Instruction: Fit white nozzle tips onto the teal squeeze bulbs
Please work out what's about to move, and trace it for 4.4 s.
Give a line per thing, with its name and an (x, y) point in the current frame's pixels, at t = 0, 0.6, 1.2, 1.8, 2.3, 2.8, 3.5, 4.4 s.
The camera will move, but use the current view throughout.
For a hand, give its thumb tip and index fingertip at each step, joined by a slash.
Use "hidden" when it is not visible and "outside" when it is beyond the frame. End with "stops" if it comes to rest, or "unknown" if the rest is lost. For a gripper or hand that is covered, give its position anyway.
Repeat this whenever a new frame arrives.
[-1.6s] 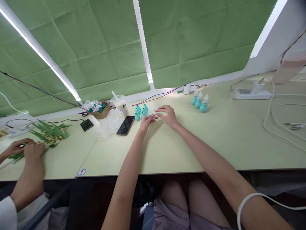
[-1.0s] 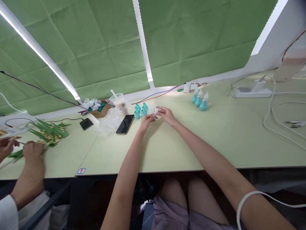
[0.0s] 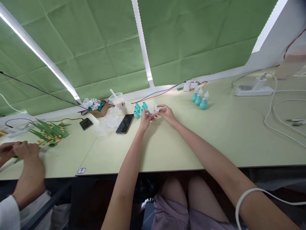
teal squeeze bulb: (142, 113) (142, 113) (142, 113) (144, 115) (150, 115) (152, 117) (155, 120) hidden
white nozzle tip: (156, 111) (156, 112) (161, 111) (162, 110) (161, 108) (160, 112) (161, 117) (161, 117)
left hand: (155, 113)/(149, 113) (155, 113)/(150, 112) (149, 113)/(146, 107) (146, 116)/(147, 111) (154, 114)/(153, 113) (157, 117)/(155, 115) (160, 121)/(158, 118) (162, 122)/(160, 112)
right hand: (156, 113)/(157, 107) (154, 114)/(157, 111) (158, 110)/(160, 108) (159, 109)/(161, 108) (158, 110)/(158, 107) (158, 115)/(157, 112) (160, 118)/(158, 117) (160, 119)/(158, 119)

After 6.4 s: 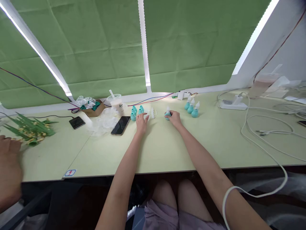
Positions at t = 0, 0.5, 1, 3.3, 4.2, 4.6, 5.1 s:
teal squeeze bulb: (167, 116) (174, 107) (177, 105) stops
white nozzle tip: (168, 110) (175, 101) (178, 99) stops
right hand: (165, 116)/(165, 114) (170, 107)/(171, 105) (174, 106)/(179, 102) unknown

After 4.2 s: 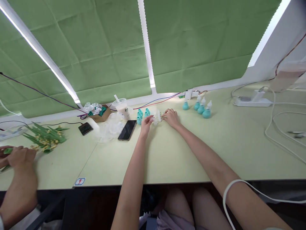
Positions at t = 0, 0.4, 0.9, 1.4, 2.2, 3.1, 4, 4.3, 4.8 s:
left hand: (153, 118)/(153, 116) (151, 119)/(151, 116) (150, 123)/(151, 120) (151, 124)/(151, 118) (164, 122)/(163, 120) (163, 123)/(165, 122) (162, 123)/(163, 124) (162, 123)/(163, 126) (163, 121)/(164, 121)
right hand: (163, 118)/(162, 117) (165, 115)/(164, 116) (162, 117)/(159, 116) (160, 118)/(159, 119) (166, 117)/(165, 117) (165, 123)/(165, 122) (165, 125)/(164, 123) (166, 125)/(165, 123) (165, 121)/(164, 120)

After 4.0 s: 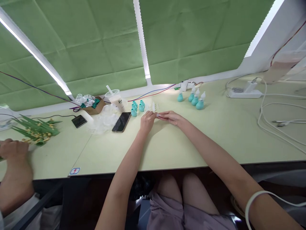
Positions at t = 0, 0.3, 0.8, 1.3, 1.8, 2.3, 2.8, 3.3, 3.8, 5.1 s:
white nozzle tip: hidden hidden hidden hidden hidden hidden (150, 110) (143, 109) (153, 111) (160, 116)
small translucent white cap: (157, 116) (157, 116) (158, 113) (160, 110) (176, 110) (177, 110) (177, 110) (177, 110) hidden hidden
left hand: (155, 114)/(156, 116) (156, 115)/(156, 117) (156, 113)/(158, 112) (157, 112)/(156, 107) (144, 112)/(142, 109) (141, 110)/(139, 109) (152, 109)/(153, 110) (139, 106)/(144, 106) (151, 109)/(155, 110) (161, 114)/(163, 118)
right hand: (159, 116)/(158, 114) (159, 116)/(159, 115) (158, 112)/(157, 112) (162, 106)/(159, 109) (176, 109)/(177, 109) (153, 113)/(148, 113) (151, 112)/(150, 108) (151, 112)/(151, 114) (158, 108)/(158, 108) (161, 114)/(160, 114)

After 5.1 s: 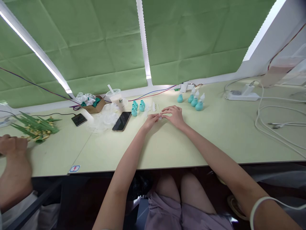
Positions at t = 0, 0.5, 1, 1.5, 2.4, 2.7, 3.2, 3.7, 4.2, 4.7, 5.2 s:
white nozzle tip: (160, 116) (159, 113) (162, 114) (161, 114) (163, 114) (164, 114) (164, 116) (165, 117) (165, 116) (167, 112) (169, 111)
left hand: (161, 114)/(163, 118) (160, 112)/(161, 117) (163, 113)/(164, 119) (163, 113)/(163, 117) (162, 116)/(162, 113) (163, 116)/(163, 114) (162, 118)/(165, 116) (163, 118)/(165, 117) (162, 117)/(164, 115) (152, 111)/(148, 104) (135, 113)/(132, 111)
right hand: (161, 114)/(160, 114) (162, 114)/(160, 110) (162, 114)/(161, 112) (168, 108)/(166, 105) (165, 113)/(164, 111) (164, 114)/(165, 113) (165, 115)/(166, 117) (167, 117)/(167, 118) (164, 117)/(166, 115) (167, 111)/(166, 110) (167, 113)/(166, 110)

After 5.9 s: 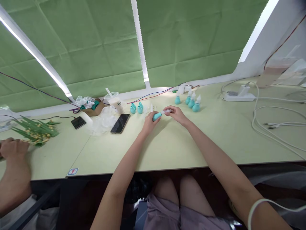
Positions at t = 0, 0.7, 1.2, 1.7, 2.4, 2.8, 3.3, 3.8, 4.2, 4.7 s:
teal squeeze bulb: (157, 117) (158, 120) (159, 121) (158, 118) (162, 117) (172, 108) (175, 110) (180, 105) stops
white nozzle tip: (167, 111) (166, 116) (165, 118) (167, 115) (163, 107) (177, 100) (177, 102) (180, 98) (182, 97) (180, 97)
left hand: (160, 118)/(159, 114) (162, 120)/(159, 117) (163, 122)/(161, 119) (154, 112)/(157, 111) (158, 114)/(158, 110) (138, 108)/(138, 106) (134, 111)/(134, 109) (136, 112)/(136, 110) (137, 113)/(138, 111) (137, 113)/(139, 111)
right hand: (164, 113)/(164, 111) (163, 118)/(162, 116) (163, 120)/(162, 119) (164, 115)/(164, 114) (161, 117)/(158, 114) (170, 108)/(171, 106) (173, 107)/(174, 107) (178, 106)/(179, 103) (179, 104)/(182, 100) (176, 100)/(186, 93)

